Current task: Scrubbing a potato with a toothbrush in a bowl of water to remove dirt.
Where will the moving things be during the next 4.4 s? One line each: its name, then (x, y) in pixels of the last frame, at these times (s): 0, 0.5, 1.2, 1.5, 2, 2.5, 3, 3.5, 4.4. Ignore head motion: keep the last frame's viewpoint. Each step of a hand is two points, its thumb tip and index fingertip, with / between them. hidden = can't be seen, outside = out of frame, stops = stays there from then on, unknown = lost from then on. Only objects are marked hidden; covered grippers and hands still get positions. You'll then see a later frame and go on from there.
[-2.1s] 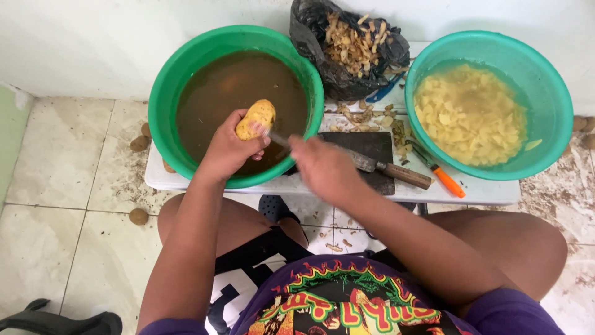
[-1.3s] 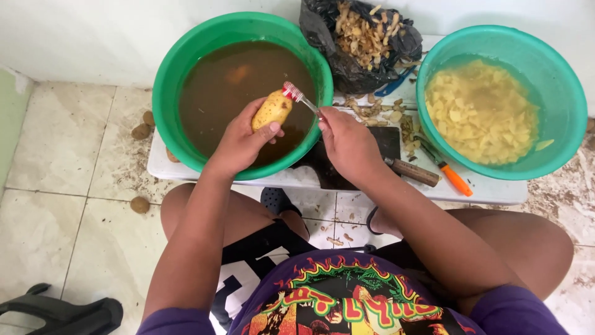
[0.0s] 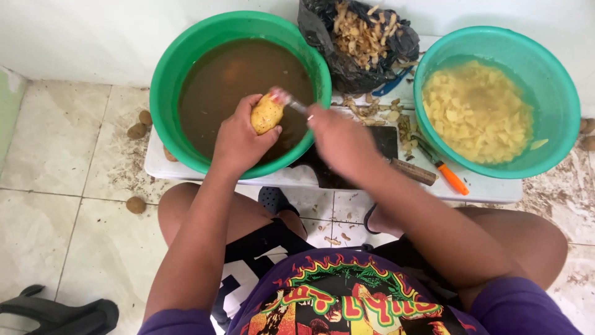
yellow oblong potato: (267, 114) (266, 128) (264, 120) (267, 124) (267, 131) (268, 120) (267, 114) (266, 115) (266, 119)
red and white toothbrush: (303, 110) (301, 113) (299, 116) (302, 126) (298, 116) (305, 111) (288, 136) (303, 113) (313, 108)
left hand: (282, 130)/(262, 98) (271, 144)/(259, 123) (271, 138)/(263, 109) (271, 144)/(265, 113) (266, 148)/(259, 127) (282, 140)/(265, 109) (275, 136)/(259, 98) (277, 134)/(259, 97) (271, 128)/(261, 117)
right hand: (310, 124)/(313, 123) (309, 107)/(307, 108) (309, 127)/(316, 129) (313, 136)/(323, 137) (313, 122)/(310, 120) (318, 122)/(318, 121) (305, 150)/(302, 143) (319, 129)/(319, 128) (327, 124)/(329, 114)

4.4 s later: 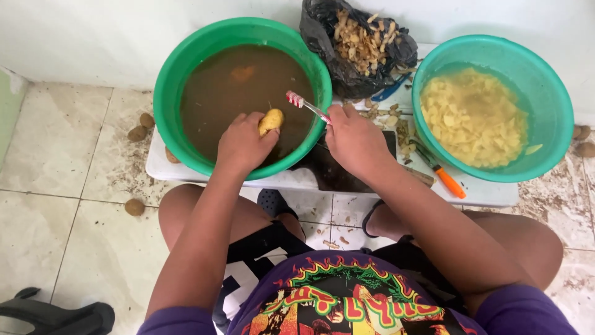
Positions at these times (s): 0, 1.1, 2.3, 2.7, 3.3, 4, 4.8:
yellow oblong potato: (270, 122) (272, 117) (270, 121) (277, 133) (274, 122) (273, 121) (265, 118)
red and white toothbrush: (317, 112) (309, 110) (331, 116) (329, 130) (310, 122) (331, 110) (312, 97)
left hand: (275, 131)/(265, 120) (282, 137)/(266, 109) (276, 138)/(264, 107) (278, 148)/(267, 132) (284, 138)/(272, 114) (285, 132)/(271, 121) (262, 117)/(255, 110)
right hand: (330, 127)/(332, 118) (326, 127)/(314, 112) (343, 135)/(342, 120) (344, 146)/(340, 132) (326, 140)/(318, 127) (343, 126)/(340, 115) (319, 111)/(317, 109)

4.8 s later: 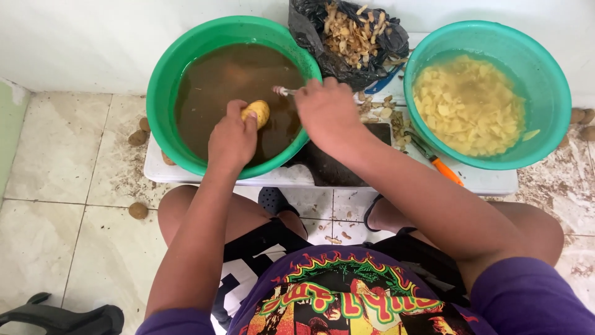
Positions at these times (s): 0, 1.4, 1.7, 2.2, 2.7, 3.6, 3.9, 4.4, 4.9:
yellow oblong potato: (255, 115) (267, 119) (268, 119) (264, 119) (264, 115) (253, 120) (255, 129) (233, 122) (239, 122)
red and white toothbrush: (299, 92) (300, 129) (297, 128) (301, 118) (283, 142) (309, 110) (297, 103) (309, 104) (280, 128)
left hand: (251, 115)/(244, 108) (267, 123)/(259, 119) (268, 124)/(258, 118) (265, 122)/(255, 117) (278, 132)/(251, 111) (267, 135)/(244, 108) (262, 145)/(249, 113) (223, 122)/(222, 100) (224, 118)/(233, 100)
right hand: (307, 106)/(305, 104) (309, 145)/(313, 142) (307, 144)/(311, 144) (309, 132)/(315, 133) (297, 153)/(304, 154) (321, 123)/(329, 123) (311, 110)/(314, 109) (330, 115)/(329, 115) (300, 141)/(302, 136)

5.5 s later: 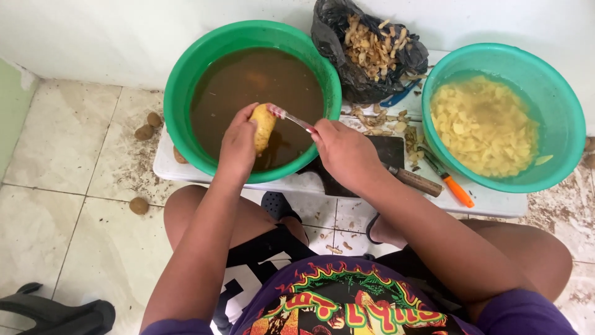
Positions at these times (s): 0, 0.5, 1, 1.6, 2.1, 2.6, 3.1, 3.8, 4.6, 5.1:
yellow oblong potato: (261, 128) (281, 138) (271, 118) (273, 120) (275, 126) (278, 132) (285, 135) (269, 123) (264, 119) (267, 117)
red and white toothbrush: (301, 124) (317, 115) (328, 122) (327, 128) (307, 130) (310, 136) (314, 112) (325, 134) (332, 136) (333, 133)
left hand: (250, 122)/(257, 106) (284, 145)/(273, 132) (280, 133)/(266, 112) (283, 137)/(266, 106) (286, 145)/(269, 113) (282, 150)/(272, 122) (285, 127)/(272, 137) (251, 117)/(265, 115) (266, 139)/(258, 107) (270, 141)/(262, 106)
right hand: (313, 138)/(320, 137) (325, 119)/(331, 121) (353, 139)/(343, 129) (346, 147)/(342, 137) (321, 146)/(320, 139) (323, 150)/(324, 146) (328, 120)/(327, 122) (344, 154)/(338, 140) (347, 154)/(342, 139) (348, 152)/(344, 137)

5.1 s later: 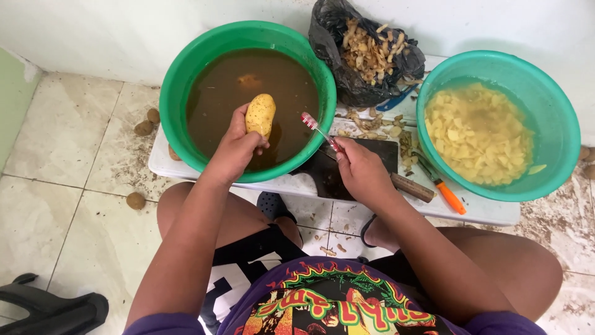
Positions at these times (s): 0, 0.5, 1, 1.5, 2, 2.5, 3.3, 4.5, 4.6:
yellow oblong potato: (259, 117) (262, 123) (276, 128) (274, 127) (276, 128) (268, 131) (268, 124) (266, 120) (265, 120)
red and white toothbrush: (324, 135) (324, 137) (289, 159) (311, 134) (310, 136) (330, 118) (333, 124) (323, 113) (324, 130)
left hand: (261, 141)/(255, 106) (264, 134)/(261, 109) (285, 154)/(273, 112) (281, 147)/(266, 113) (285, 147)/(266, 121) (270, 147)/(261, 123) (270, 139)/(259, 108) (278, 140)/(258, 102) (276, 140)/(259, 102)
right hand: (339, 155)/(335, 140) (338, 154)/(334, 139) (300, 174)/(295, 160) (319, 151)/(317, 135) (310, 156)/(309, 144) (345, 136)/(341, 127) (347, 144)/(346, 133) (343, 128)/(336, 113) (346, 141)/(339, 131)

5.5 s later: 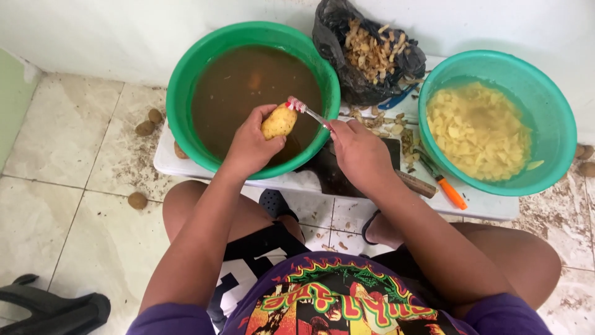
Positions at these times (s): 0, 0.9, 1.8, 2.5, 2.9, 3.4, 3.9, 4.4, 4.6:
yellow oblong potato: (278, 122) (276, 121) (274, 121) (271, 117) (268, 117) (260, 118) (268, 122) stops
red and white toothbrush: (316, 116) (294, 141) (311, 118) (327, 109) (308, 103) (319, 130) (303, 125) (305, 117) (294, 132)
left hand: (285, 140)/(275, 108) (284, 139)/(271, 110) (284, 138)/(268, 112) (279, 133)/(261, 110) (272, 132)/(264, 109) (247, 112)/(257, 103) (253, 113)/(267, 108) stops
right hand: (334, 135)/(331, 125) (315, 158)/(308, 149) (330, 139)/(325, 127) (345, 131)/(345, 120) (337, 117)/(329, 113) (341, 143)/(333, 134) (324, 146)/(314, 130) (325, 138)/(318, 124) (316, 152)/(306, 137)

